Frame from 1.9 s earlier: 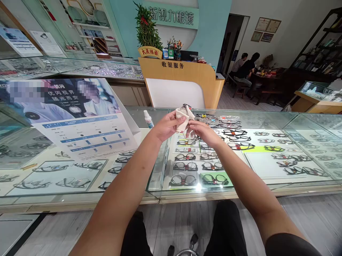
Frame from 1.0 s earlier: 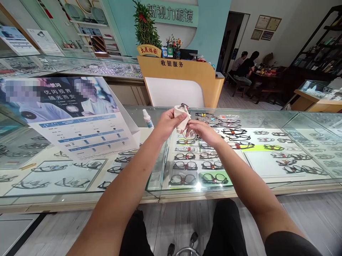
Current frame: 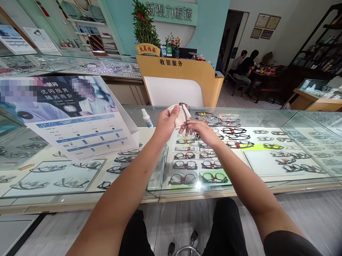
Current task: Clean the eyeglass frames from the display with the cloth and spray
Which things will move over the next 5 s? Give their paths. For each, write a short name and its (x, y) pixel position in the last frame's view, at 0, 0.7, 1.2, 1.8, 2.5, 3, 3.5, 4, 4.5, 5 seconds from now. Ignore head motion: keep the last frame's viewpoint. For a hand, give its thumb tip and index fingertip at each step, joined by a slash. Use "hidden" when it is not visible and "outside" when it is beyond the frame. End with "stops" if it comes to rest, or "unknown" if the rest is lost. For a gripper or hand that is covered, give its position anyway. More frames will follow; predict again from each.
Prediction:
clear gray-framed eyeglasses: (186, 120) (186, 122) (189, 120) (189, 119) (188, 120) (187, 120) (188, 120) (185, 123) (197, 112) (184, 128)
cream cleaning cloth: (180, 116) (181, 115) (183, 113) (182, 113) (181, 113) (181, 113) (182, 113) (180, 115) (174, 113) (166, 128)
left hand: (181, 104)/(183, 113) (185, 106)/(184, 114) (192, 116)/(190, 112) (187, 111)/(188, 112) (182, 105)/(185, 113) (191, 113)/(185, 113) (182, 105)/(185, 114) (182, 104)/(184, 114) (171, 100)/(175, 107) (173, 115)/(170, 125)
right hand: (188, 127)/(182, 132) (185, 127)/(183, 135) (188, 119)/(185, 129) (189, 119)/(184, 128) (186, 120)/(182, 131) (186, 120)/(183, 129) (187, 121)/(182, 128) (183, 124)/(179, 132) (192, 117)/(188, 121) (187, 131)/(181, 132)

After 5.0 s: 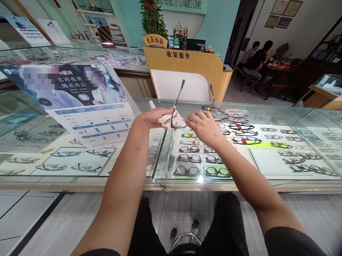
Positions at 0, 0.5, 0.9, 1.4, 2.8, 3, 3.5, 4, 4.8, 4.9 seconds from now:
clear gray-framed eyeglasses: (190, 121) (187, 124) (198, 109) (199, 109) (200, 108) (200, 108) (200, 107) (201, 107) (197, 109) (197, 110)
cream cleaning cloth: (172, 121) (177, 127) (190, 118) (192, 117) (196, 118) (198, 117) (197, 118) (198, 118) (192, 118) (192, 118)
left hand: (179, 107)/(176, 117) (181, 108)/(180, 111) (198, 118)/(195, 118) (200, 118)/(201, 116) (203, 120)/(201, 117) (204, 122)/(202, 117) (206, 119)/(202, 119) (202, 116)/(203, 115) (200, 120)/(197, 118) (201, 119)/(198, 120)
right hand: (193, 124)/(187, 125) (191, 125)/(184, 123) (200, 108)/(200, 114) (200, 111)/(198, 112) (201, 109)/(200, 111) (202, 108)/(200, 110) (202, 108)/(199, 110) (204, 107)/(199, 109) (202, 112)/(196, 111) (201, 112)/(196, 112)

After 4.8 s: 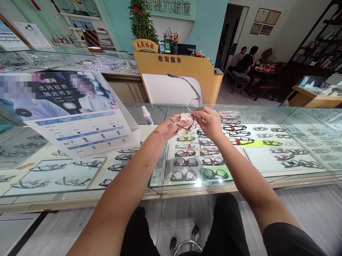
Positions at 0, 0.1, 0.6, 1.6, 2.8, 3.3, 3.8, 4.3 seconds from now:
clear gray-framed eyeglasses: (191, 112) (191, 113) (198, 108) stops
left hand: (195, 124)/(192, 122) (196, 122)/(193, 124) (185, 111)/(189, 112) unknown
right hand: (196, 115)/(190, 115) (195, 116)/(190, 115) (203, 109)/(199, 109) (198, 111)/(200, 112) (200, 108)/(197, 112) stops

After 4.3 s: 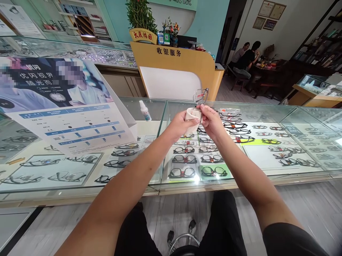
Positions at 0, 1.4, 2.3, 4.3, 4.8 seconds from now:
clear gray-framed eyeglasses: (199, 105) (198, 105) (195, 108) (192, 118) (192, 119)
cream cleaning cloth: (192, 119) (190, 116) (186, 116) hidden (184, 116)
left hand: (204, 121)/(200, 114) (200, 115)/(196, 113) (198, 117)/(191, 119) unknown
right hand: (201, 105)/(197, 108) (199, 105)/(195, 108) (198, 111)/(193, 111) (190, 119)/(193, 121) (189, 122)/(192, 125)

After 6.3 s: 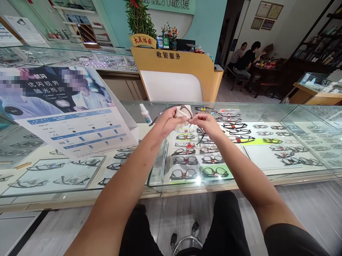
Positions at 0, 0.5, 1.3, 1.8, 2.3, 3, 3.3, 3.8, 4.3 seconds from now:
clear gray-framed eyeglasses: (191, 120) (192, 118) (192, 117) (192, 117) (188, 121) (204, 106) (212, 103) (211, 105) (202, 102)
cream cleaning cloth: (183, 114) (183, 113) (183, 112) (183, 114) (181, 114) (178, 127) (186, 127) stops
right hand: (187, 121)/(193, 124) (190, 118)/(194, 122) (190, 118)/(193, 122) (190, 117)/(192, 122) (186, 119)/(190, 125) (204, 104)/(204, 108) (213, 100)/(213, 106) (210, 100)/(212, 109) (215, 96)/(210, 104)

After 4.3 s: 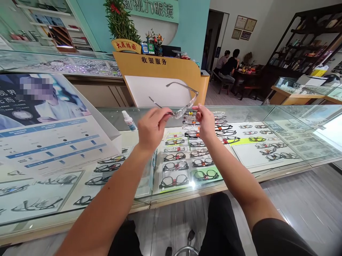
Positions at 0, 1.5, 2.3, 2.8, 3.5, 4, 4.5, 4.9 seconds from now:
clear gray-framed eyeglasses: (186, 107) (179, 107) stops
left hand: (169, 113)/(172, 114) (156, 109)/(156, 104) (172, 114)/(157, 101) (173, 115)/(156, 101) (173, 114)/(161, 105) (173, 115)/(161, 105) (174, 114)/(157, 104) (172, 115)/(158, 101)
right hand: (198, 101)/(195, 109) (199, 108)/(199, 105) (184, 114)/(195, 100) (184, 114)/(192, 102) (186, 113)/(198, 100) (186, 113)/(199, 99) (185, 113)/(194, 102) (185, 114)/(197, 100)

